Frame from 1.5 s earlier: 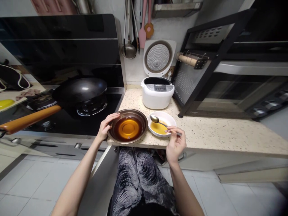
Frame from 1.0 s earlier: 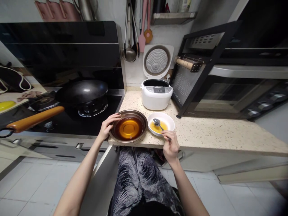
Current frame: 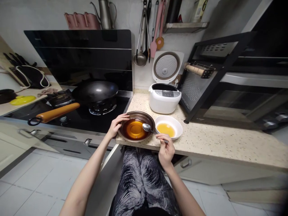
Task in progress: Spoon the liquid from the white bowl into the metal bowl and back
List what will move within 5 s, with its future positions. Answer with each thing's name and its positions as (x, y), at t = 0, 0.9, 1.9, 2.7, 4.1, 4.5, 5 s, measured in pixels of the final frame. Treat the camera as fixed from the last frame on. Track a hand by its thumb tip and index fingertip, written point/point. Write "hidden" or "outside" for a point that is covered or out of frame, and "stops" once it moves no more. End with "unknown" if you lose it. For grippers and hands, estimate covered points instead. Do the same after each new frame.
metal spoon: (154, 133) (146, 132) (157, 129) (171, 132) (150, 133) (147, 132) (147, 132)
right hand: (162, 138)/(158, 139) (154, 135)/(151, 136) (168, 134)/(164, 135) (178, 139)/(173, 138) (157, 138)/(153, 139) (154, 136)/(150, 137) (156, 135)/(153, 137)

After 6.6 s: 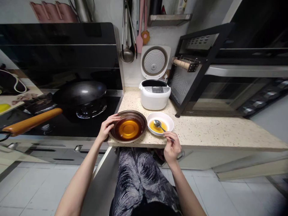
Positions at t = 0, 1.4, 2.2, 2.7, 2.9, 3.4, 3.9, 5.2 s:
metal spoon: (163, 130) (141, 131) (138, 131) (139, 131) (141, 130) (151, 124) (163, 128) (144, 132)
right hand: (168, 137)/(165, 137) (148, 134)/(144, 135) (147, 133)/(145, 135) (148, 135)/(145, 136) (149, 134)/(146, 136) (162, 128)/(159, 129) (167, 134)/(164, 134) (150, 136)/(147, 136)

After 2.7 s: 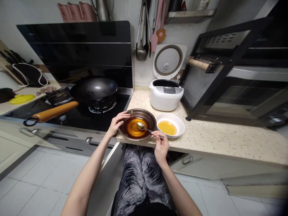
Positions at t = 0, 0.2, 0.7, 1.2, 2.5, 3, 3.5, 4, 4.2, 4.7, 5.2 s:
metal spoon: (148, 130) (150, 130) (162, 125) (173, 129) (153, 131) (148, 131) (148, 130) (152, 130) (158, 128) (174, 128) (172, 131)
right hand: (158, 135)/(154, 137) (159, 134)/(155, 136) (173, 130)/(170, 131) (178, 137)/(174, 136) (160, 136)/(156, 137) (154, 134)/(151, 134) (156, 134)/(154, 136) (161, 134)/(158, 135) (168, 133)/(165, 134) (184, 135)/(180, 134) (175, 140)/(171, 137)

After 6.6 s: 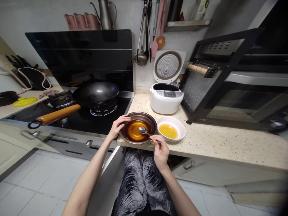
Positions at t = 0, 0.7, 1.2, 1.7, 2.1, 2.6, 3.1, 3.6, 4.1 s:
metal spoon: (149, 135) (147, 135) (152, 135) (158, 127) (173, 129) (173, 133) (175, 132) (154, 135) (149, 134)
right hand: (155, 140)/(152, 141) (157, 138)/(154, 139) (161, 138)/(158, 139) (170, 131)/(167, 131) (184, 135)/(181, 135) (176, 141)/(171, 139) (177, 141)/(175, 138) (162, 140)/(158, 140) (156, 137)/(152, 138)

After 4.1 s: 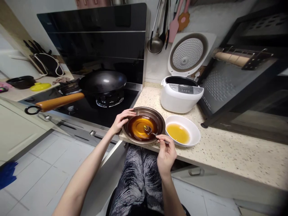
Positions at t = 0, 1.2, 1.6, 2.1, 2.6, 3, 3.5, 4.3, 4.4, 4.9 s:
metal spoon: (154, 134) (157, 136) (168, 135) (187, 138) (185, 138) (180, 136) (177, 140) (153, 136) (153, 136) (155, 135)
right hand: (162, 139)/(158, 139) (167, 143)/(163, 143) (180, 145)/(176, 144) (201, 149)/(197, 147) (188, 149)/(185, 146) (179, 150)/(173, 144) (186, 155)/(184, 153) (160, 141)/(156, 140) (161, 141)/(156, 140) (165, 143)/(160, 143)

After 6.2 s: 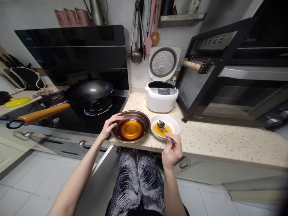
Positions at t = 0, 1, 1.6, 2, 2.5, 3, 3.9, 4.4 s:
metal spoon: (166, 131) (159, 133) (139, 135) (139, 135) (139, 134) (143, 133) (167, 132) (164, 131)
right hand: (169, 138)/(166, 136) (166, 143)/(163, 142) (145, 139)/(141, 139) (144, 139)/(141, 140) (145, 140)/(141, 141) (150, 140)/(146, 140) (173, 139)/(170, 138) (165, 141)/(160, 136)

